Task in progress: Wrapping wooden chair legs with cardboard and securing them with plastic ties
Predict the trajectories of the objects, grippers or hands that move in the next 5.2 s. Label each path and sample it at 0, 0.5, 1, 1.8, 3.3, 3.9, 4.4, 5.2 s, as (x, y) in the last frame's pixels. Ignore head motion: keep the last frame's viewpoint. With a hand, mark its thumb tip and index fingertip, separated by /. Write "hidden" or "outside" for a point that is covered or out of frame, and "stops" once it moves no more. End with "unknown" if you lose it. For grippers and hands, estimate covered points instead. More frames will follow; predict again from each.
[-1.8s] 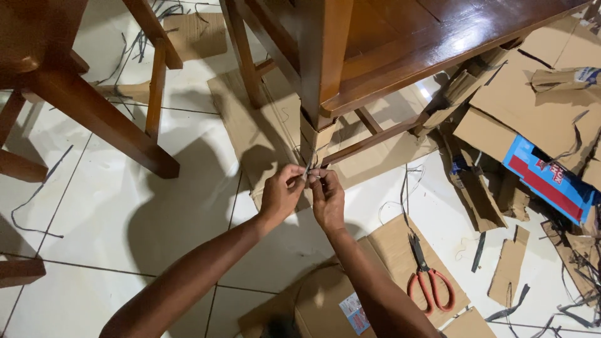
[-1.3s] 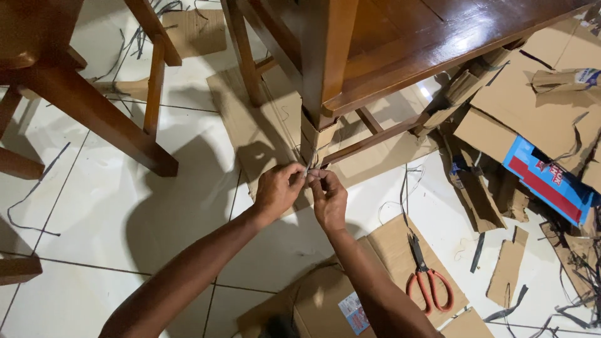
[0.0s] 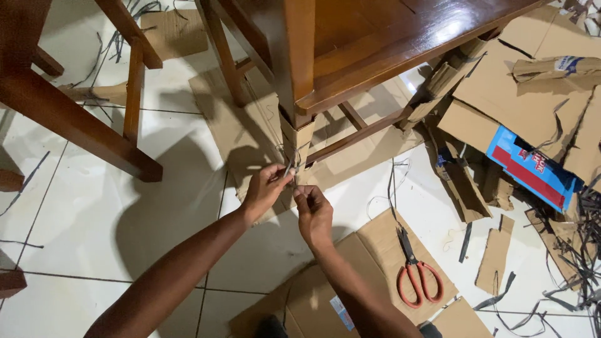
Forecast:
short black plastic tie: (295, 182) (291, 183) (299, 185) (303, 195) (283, 195) (268, 178) (334, 256) (347, 259)
left hand: (293, 171)/(292, 176) (296, 174)/(296, 178) (294, 176)/(291, 177) (297, 184)/(285, 172) (302, 186)/(299, 173) (280, 185)/(275, 186) (347, 253)/(341, 249) (447, 284)/(440, 277)
right hand: (298, 194)/(295, 196) (293, 196)/(290, 201) (304, 200)/(302, 206) (318, 209)/(318, 200) (304, 202)/(309, 181) (363, 231)/(365, 229) (522, 276)/(518, 277) outside

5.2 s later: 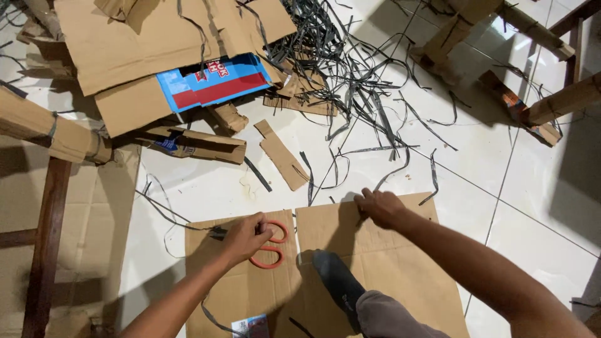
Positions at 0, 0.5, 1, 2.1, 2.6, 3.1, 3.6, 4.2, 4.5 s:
short black plastic tie: (207, 310) (210, 312) (210, 307) (223, 323) stops
long black plastic tie: (383, 181) (355, 187) (276, 195) (297, 229) (227, 271) stops
black plastic tie: (335, 174) (335, 174) (335, 174) (335, 174) (308, 160) (192, 227) (137, 279) (109, 297) (80, 332)
left hand: (271, 232)/(263, 233) (270, 234)/(265, 227) (235, 229)/(243, 226) (240, 236)/(245, 225) (235, 229)/(211, 200) (208, 238)/(204, 210) (144, 273)/(148, 273) outside outside
right hand: (375, 211)/(361, 199) (322, 209)/(320, 202) (241, 239)/(236, 229) (336, 169)/(336, 167) (318, 159)/(308, 152) (206, 249)/(191, 242) (149, 277)/(155, 273) (121, 291)/(132, 285) (69, 327)/(75, 326)

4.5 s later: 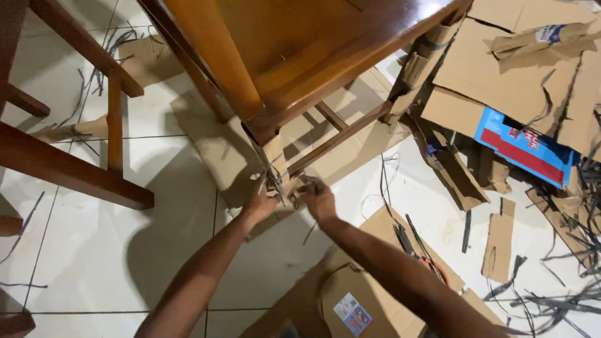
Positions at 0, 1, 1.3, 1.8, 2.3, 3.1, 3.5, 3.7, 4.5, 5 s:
black plastic tie: (300, 191) (282, 188) (281, 191) (285, 194) (280, 201) (283, 199) (280, 198) (278, 197) (279, 195) (283, 195)
left hand: (278, 196)/(271, 180) (261, 175)/(265, 178) (263, 186)/(262, 182) (278, 194)/(279, 199) (284, 192)/(284, 192) (284, 199)/(285, 199) (282, 207)/(281, 202) (285, 209)/(283, 201) (278, 201)/(280, 190) (279, 195)/(283, 198)
right hand: (305, 184)/(301, 185) (285, 193)/(288, 195) (286, 191)/(287, 188) (291, 195)/(295, 195) (283, 211)/(285, 204) (290, 207)/(295, 211) (285, 195)/(285, 195) (283, 191)/(286, 197) (289, 205)/(290, 202) (294, 209)/(295, 208)

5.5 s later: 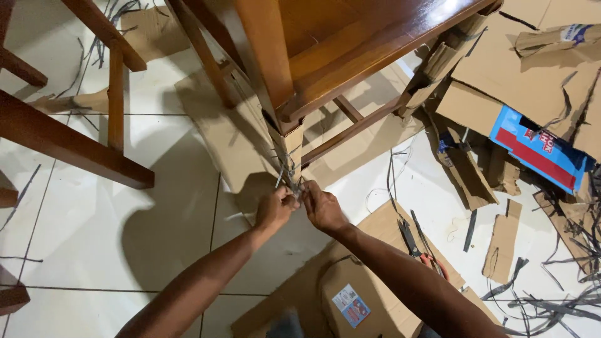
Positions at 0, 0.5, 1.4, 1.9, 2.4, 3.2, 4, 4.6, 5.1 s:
left hand: (292, 198)/(294, 198) (291, 200)/(293, 200) (290, 199)/(293, 199) (285, 187)/(290, 189) (291, 188)/(292, 187) (293, 199)/(293, 193) (277, 193)/(278, 191) (282, 189)/(283, 195) (282, 194)/(282, 195)
right hand: (304, 196)/(304, 192) (300, 198)/(301, 197) (300, 197)/(302, 197) (300, 192)/(299, 192) (301, 192)/(299, 192) (301, 193)/(298, 195) (295, 203)/(296, 201) (315, 190)/(314, 187) (309, 190)/(308, 189)

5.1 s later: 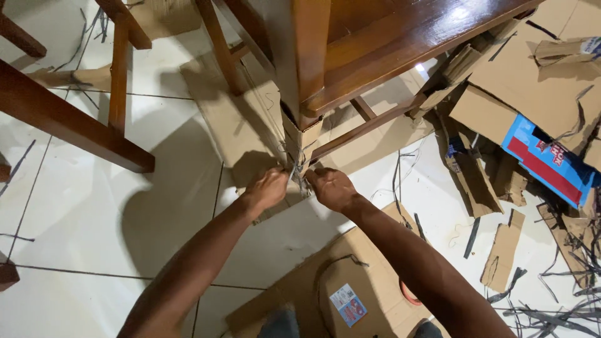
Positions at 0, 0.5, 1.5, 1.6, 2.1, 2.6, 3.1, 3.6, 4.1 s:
left hand: (284, 186)/(284, 187) (288, 184)/(286, 177) (287, 191)/(287, 192) (285, 188)/(289, 185) (289, 195)/(291, 195) (295, 190)/(294, 196) (291, 182)/(293, 186) stops

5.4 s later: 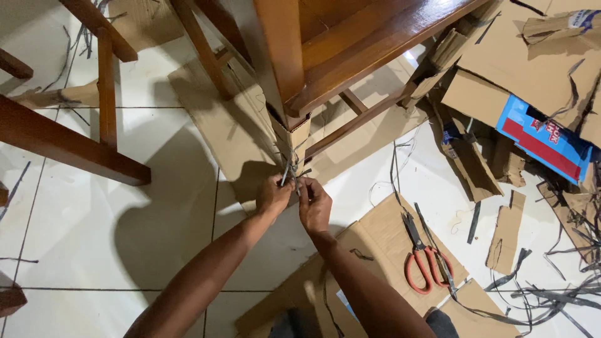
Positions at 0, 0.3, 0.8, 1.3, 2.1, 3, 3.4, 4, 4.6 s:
left hand: (294, 183)/(293, 188) (290, 183)/(292, 186) (289, 195)/(296, 187) (290, 186)/(292, 182) (286, 179)/(286, 179) (293, 183)/(295, 190) (295, 184)/(297, 185) (287, 180)/(298, 184) (287, 172)/(287, 175)
right hand: (301, 183)/(298, 183) (299, 184)/(294, 182) (297, 182)/(292, 181) (296, 179)/(292, 183) (302, 186)/(301, 194) (302, 196)/(300, 200) (300, 200)/(298, 204) (383, 230)/(394, 224) (418, 260)/(426, 251)

